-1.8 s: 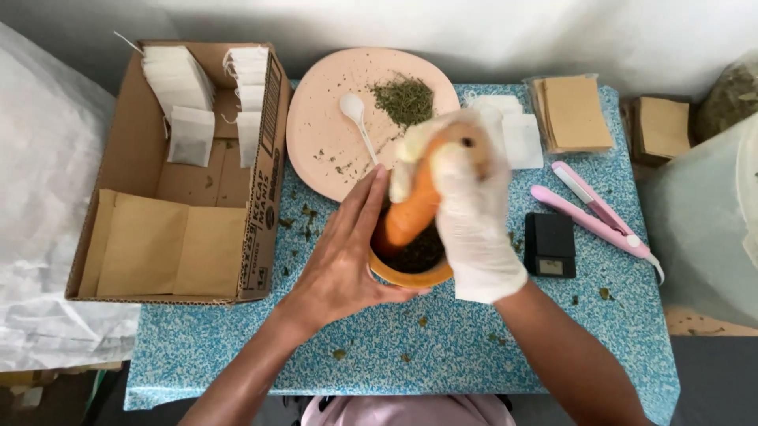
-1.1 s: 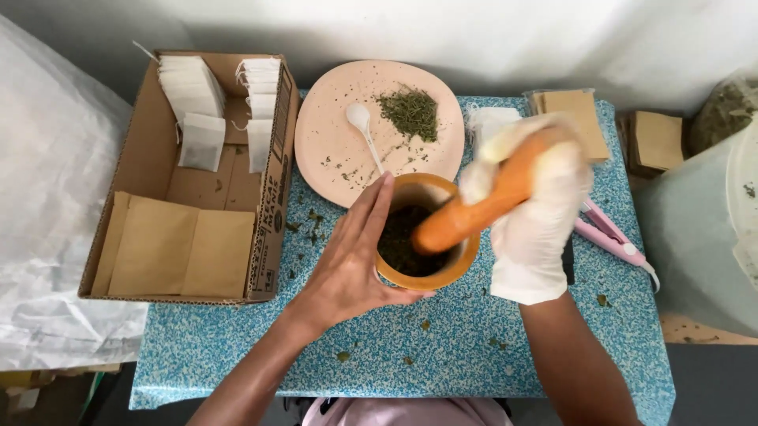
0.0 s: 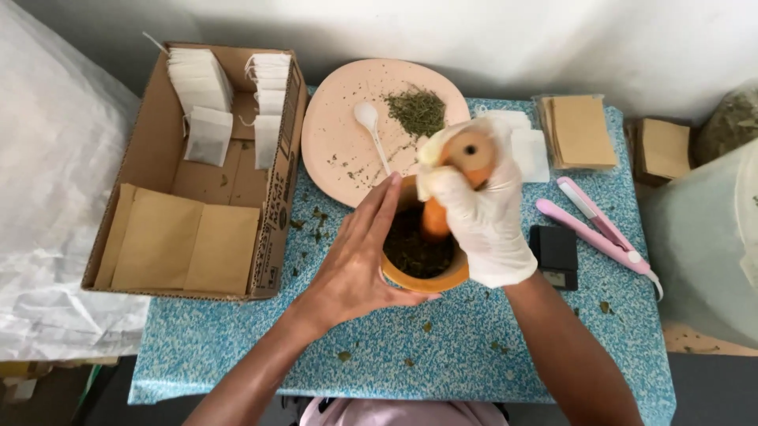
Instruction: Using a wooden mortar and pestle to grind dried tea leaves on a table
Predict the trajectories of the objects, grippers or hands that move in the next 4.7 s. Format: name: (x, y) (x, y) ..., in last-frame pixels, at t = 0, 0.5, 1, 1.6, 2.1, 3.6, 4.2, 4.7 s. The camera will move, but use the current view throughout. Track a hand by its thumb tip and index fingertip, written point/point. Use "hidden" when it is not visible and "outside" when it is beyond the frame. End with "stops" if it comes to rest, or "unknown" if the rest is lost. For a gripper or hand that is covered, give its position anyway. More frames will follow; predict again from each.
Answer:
orange wooden pestle: (451, 189) (456, 196) (449, 194) (463, 211) (460, 224) (452, 201) (466, 211) (449, 225)
left hand: (436, 301)/(396, 178) (437, 306)/(395, 178) (436, 304)/(398, 180) (435, 305)/(395, 179) (433, 306)/(395, 182) (434, 305)/(393, 179) (434, 304)/(394, 186) (421, 311)/(428, 173)
right hand: (426, 167)/(437, 154) (473, 152)/(457, 167) (437, 155)/(436, 168) (454, 175)/(445, 190) (464, 185)/(448, 213) (474, 153)/(444, 179) (436, 188)/(443, 225) (438, 159)/(438, 217)

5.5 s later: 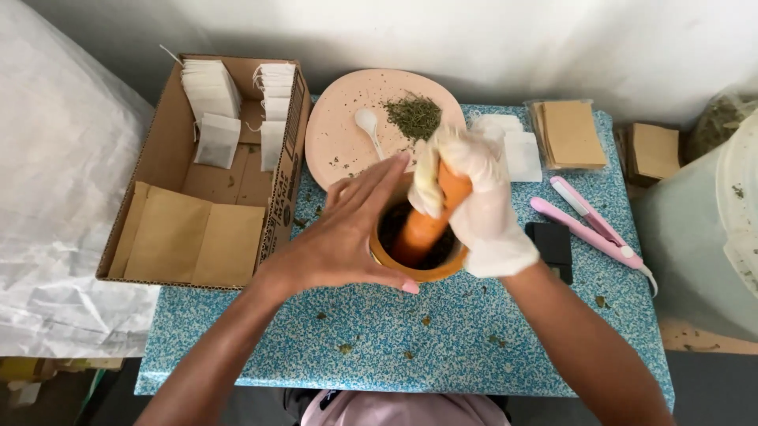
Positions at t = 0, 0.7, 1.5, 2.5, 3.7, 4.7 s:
orange wooden pestle: (435, 207) (434, 190) (448, 186) (452, 186) (473, 183) (438, 197)
right hand: (442, 135)/(431, 184) (460, 119)/(435, 157) (495, 117)/(465, 153) (490, 121)/(474, 133) (491, 134)/(458, 142) (460, 131)/(433, 197)

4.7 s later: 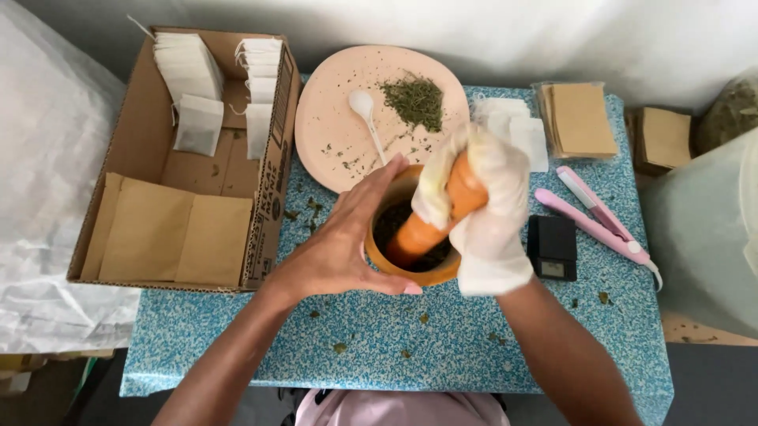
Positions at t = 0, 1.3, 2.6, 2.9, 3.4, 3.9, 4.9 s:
orange wooden pestle: (444, 207) (455, 215) (449, 203) (464, 220) (436, 190) (430, 195) (445, 193)
right hand: (472, 133)/(438, 206) (462, 157)/(438, 202) (458, 164)/(425, 195) (453, 169)/(435, 213) (429, 146)/(407, 185) (437, 99)/(425, 157) (479, 157)/(419, 198)

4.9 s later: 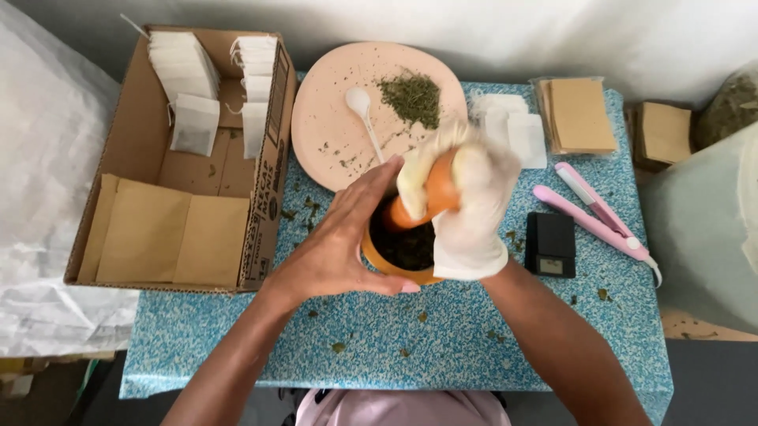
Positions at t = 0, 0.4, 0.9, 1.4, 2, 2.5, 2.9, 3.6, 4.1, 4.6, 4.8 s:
orange wooden pestle: (435, 192) (453, 226) (429, 191) (452, 191) (457, 197) (459, 188) (461, 178) (441, 179) (454, 184) (466, 185) (469, 191)
left hand: (413, 292)/(396, 161) (411, 293)/(393, 158) (411, 292)/(387, 157) (411, 292)/(387, 157) (412, 292)/(392, 158) (411, 291)/(394, 159) (410, 292)/(392, 159) (413, 291)/(392, 160) (413, 294)/(392, 160) (435, 298)/(383, 171) (414, 302)/(409, 164)
right hand: (466, 155)/(410, 197) (433, 182)/(414, 224) (416, 106)/(404, 161) (523, 127)/(452, 163) (517, 114)/(459, 184) (547, 115)/(486, 126) (555, 90)/(503, 105) (486, 111)/(441, 139) (512, 118)/(453, 148) (521, 111)/(463, 147) (506, 121)/(457, 155)

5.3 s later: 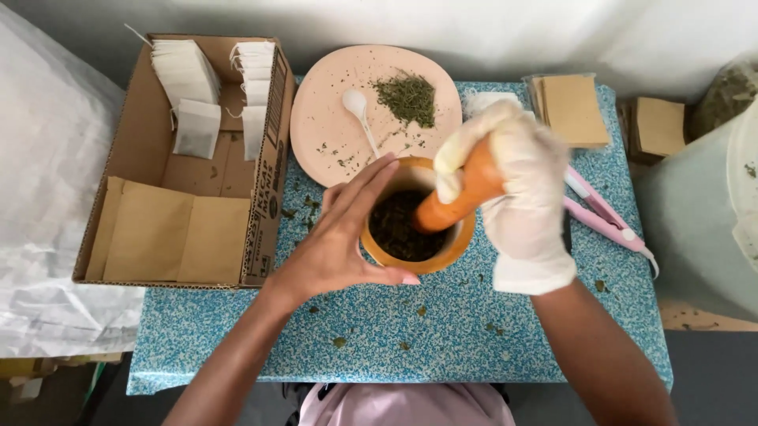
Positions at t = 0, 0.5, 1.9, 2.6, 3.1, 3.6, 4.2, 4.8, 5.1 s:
orange wooden pestle: (468, 186) (463, 188) (457, 193) (441, 200) (432, 183) (455, 180) (428, 180) (436, 181) (450, 181)
left hand: (413, 288)/(394, 162) (409, 293)/(394, 161) (417, 289)/(385, 160) (416, 293)/(389, 154) (427, 292)/(391, 162) (423, 298)/(392, 163) (438, 294)/(395, 171) (413, 300)/(397, 160) (423, 294)/(389, 174)
right hand: (481, 124)/(453, 160) (483, 120)/(452, 159) (509, 105)/(461, 134) (492, 139)/(438, 187) (492, 109)/(435, 135) (531, 110)/(480, 136) (476, 115)/(424, 150) (487, 121)/(422, 163) (553, 126)/(479, 138)

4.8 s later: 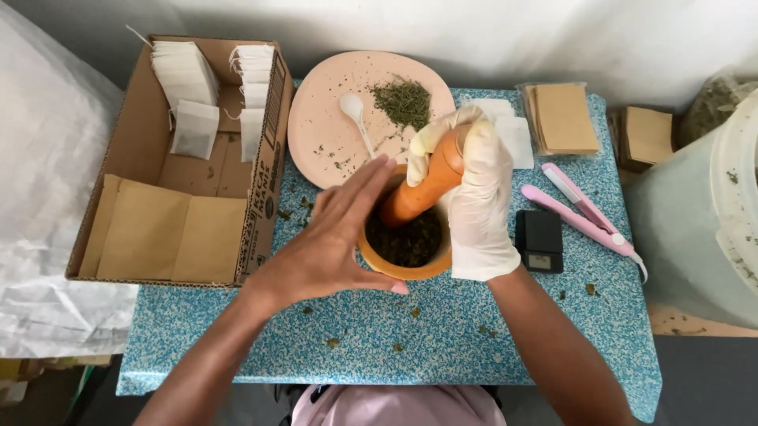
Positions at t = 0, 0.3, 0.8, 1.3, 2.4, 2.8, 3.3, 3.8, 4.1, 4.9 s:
orange wooden pestle: (430, 181) (444, 180) (444, 175) (435, 191) (438, 193) (453, 191) (456, 185) (425, 187) (432, 188) (425, 188)
left hand: (407, 300)/(393, 163) (417, 294)/(384, 175) (409, 299)/(378, 161) (411, 297)/(379, 171) (397, 297)/(383, 162) (403, 294)/(373, 163) (404, 296)/(371, 165) (416, 296)/(368, 172) (418, 294)/(365, 173) (411, 304)/(389, 155)
right hand: (479, 123)/(417, 164) (541, 129)/(471, 140) (496, 121)/(430, 152) (466, 146)/(425, 184) (486, 121)/(430, 153) (532, 109)/(442, 168) (536, 109)/(457, 158) (509, 112)/(436, 141) (518, 112)/(447, 143) (461, 133)/(437, 151)

